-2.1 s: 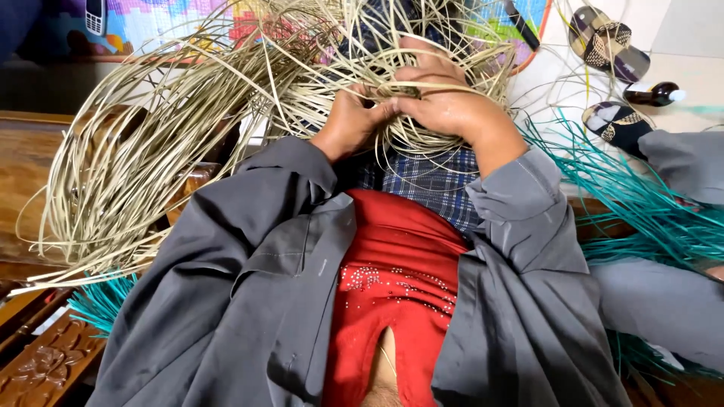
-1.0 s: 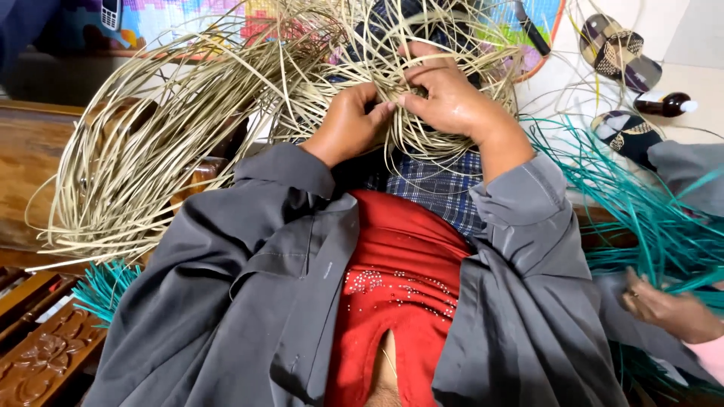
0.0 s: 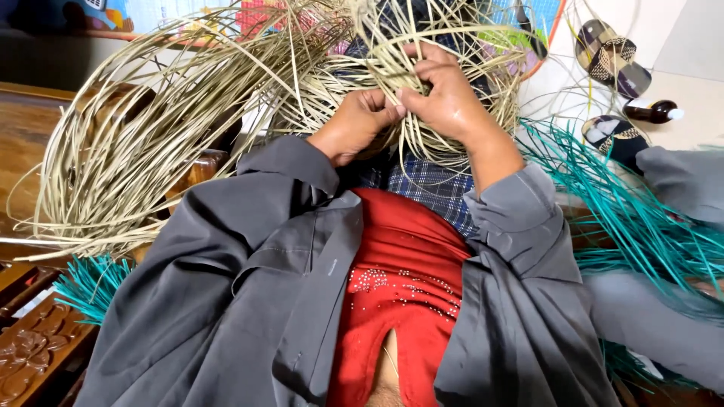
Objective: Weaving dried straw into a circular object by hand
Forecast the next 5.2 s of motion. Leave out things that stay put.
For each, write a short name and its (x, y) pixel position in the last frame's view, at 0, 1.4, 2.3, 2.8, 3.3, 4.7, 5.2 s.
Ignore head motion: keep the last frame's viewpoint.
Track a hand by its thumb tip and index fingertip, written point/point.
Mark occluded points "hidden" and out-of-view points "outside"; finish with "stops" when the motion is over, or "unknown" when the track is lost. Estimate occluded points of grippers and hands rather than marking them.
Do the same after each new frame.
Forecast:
round woven straw piece with loose strands: (403, 84) (409, 90) (416, 92) (416, 95) (415, 97) (420, 99) (415, 96)
right hand: (403, 93)/(411, 91) (404, 103)/(403, 97) (404, 142)/(409, 144) (419, 133)/(416, 134) (416, 109)/(406, 102) (420, 114)/(426, 113) (649, 133)/(642, 136)

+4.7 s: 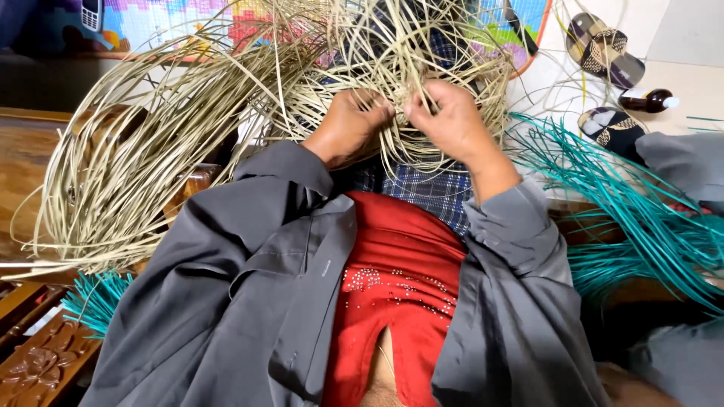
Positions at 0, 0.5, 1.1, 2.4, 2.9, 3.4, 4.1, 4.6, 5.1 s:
round woven straw piece with loose strands: (407, 95) (402, 92) (404, 95) (399, 86) (393, 84) (395, 88) (404, 89) (403, 84) (400, 85)
right hand: (407, 110)/(414, 109) (636, 116)/(629, 119) (415, 121)/(413, 114) (401, 107)/(390, 102) (393, 108)/(394, 108) (428, 115)/(419, 118) (407, 123)/(396, 115) (405, 111)/(393, 100) (401, 113)/(392, 107)

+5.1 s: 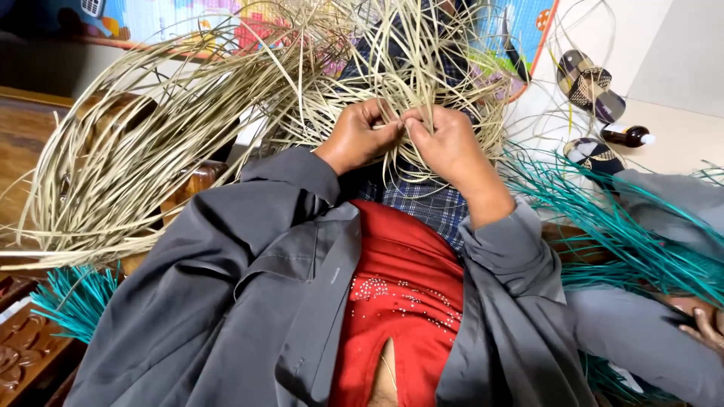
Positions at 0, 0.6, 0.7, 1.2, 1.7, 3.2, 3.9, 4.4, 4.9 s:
left hand: (403, 130)/(402, 127) (397, 128)/(395, 128) (397, 125)/(395, 127) (400, 126)/(401, 126) (402, 125)/(402, 128) (404, 127)/(402, 125) (389, 119)/(381, 125) (384, 133)/(383, 132) (382, 129)/(384, 127)
right hand: (413, 129)/(405, 122) (407, 151)/(409, 148) (403, 156)/(405, 152) (419, 147)/(417, 147) (411, 147)/(410, 148) (680, 137)/(708, 150) (401, 148)/(403, 141) (413, 137)/(399, 133) (389, 117)/(383, 111)

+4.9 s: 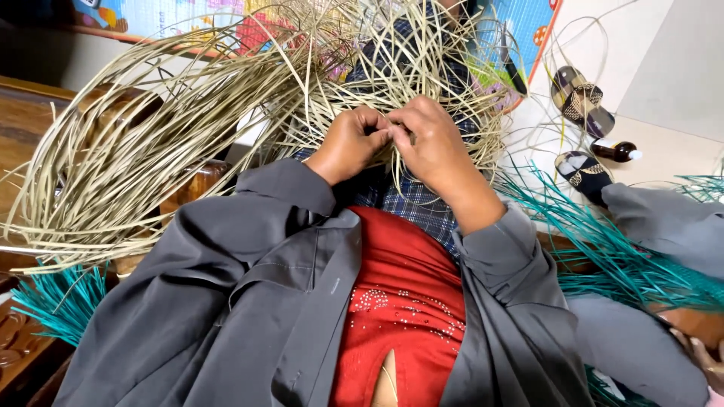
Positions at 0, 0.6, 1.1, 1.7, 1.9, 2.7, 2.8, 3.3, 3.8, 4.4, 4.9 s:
left hand: (386, 135)/(388, 134) (389, 132)/(391, 130) (392, 134)/(390, 137) (400, 137)/(399, 140) (401, 133)/(401, 136) (399, 136)/(400, 136) (399, 137)/(400, 137) (398, 134)/(398, 139) (401, 131)/(393, 142) (400, 127)/(400, 131) (402, 137)/(394, 141)
right hand: (396, 125)/(390, 119) (388, 159)/(392, 157) (408, 159)/(403, 160) (405, 148)/(406, 148) (410, 161)/(408, 156) (416, 133)/(407, 125) (413, 131)/(407, 125) (402, 155)/(403, 165) (423, 159)/(418, 156) (408, 154)/(408, 150) (413, 130)/(400, 119)

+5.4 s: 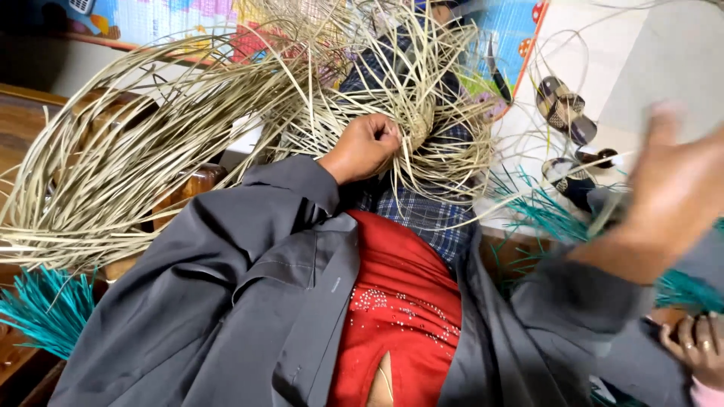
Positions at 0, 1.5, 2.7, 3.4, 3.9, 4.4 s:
round woven straw piece with loose strands: (414, 122) (419, 120) (418, 116) (428, 117) (423, 120) (424, 123)
left hand: (395, 141)/(395, 143) (410, 129)/(401, 127) (412, 134)/(405, 134) (418, 137)/(407, 141) (408, 113)/(398, 137) (407, 141)/(403, 138)
right hand: (659, 119)/outside (427, 153)/(420, 145) (307, 221)/(292, 210) (285, 207)/(281, 200) (429, 137)/(415, 121) (425, 133)/(424, 132)

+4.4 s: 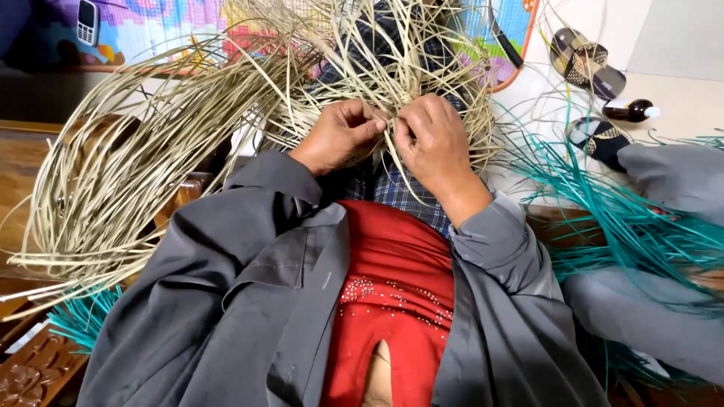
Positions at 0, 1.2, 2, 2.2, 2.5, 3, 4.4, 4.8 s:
round woven straw piece with loose strands: (400, 106) (375, 104) (355, 95) (348, 106) (344, 104) (352, 107) stops
left hand: (387, 128)/(384, 125) (347, 126)/(343, 129) (314, 116)/(317, 122) (307, 119)/(306, 128) (312, 122)/(310, 129) (306, 124)/(305, 131) (297, 131)/(278, 129) (315, 123)/(309, 124)
right hand: (401, 117)/(399, 116) (305, 182)/(299, 171) (380, 87)/(387, 44) (369, 122)/(372, 99) (334, 140)/(333, 91) (326, 155)/(332, 109) stops

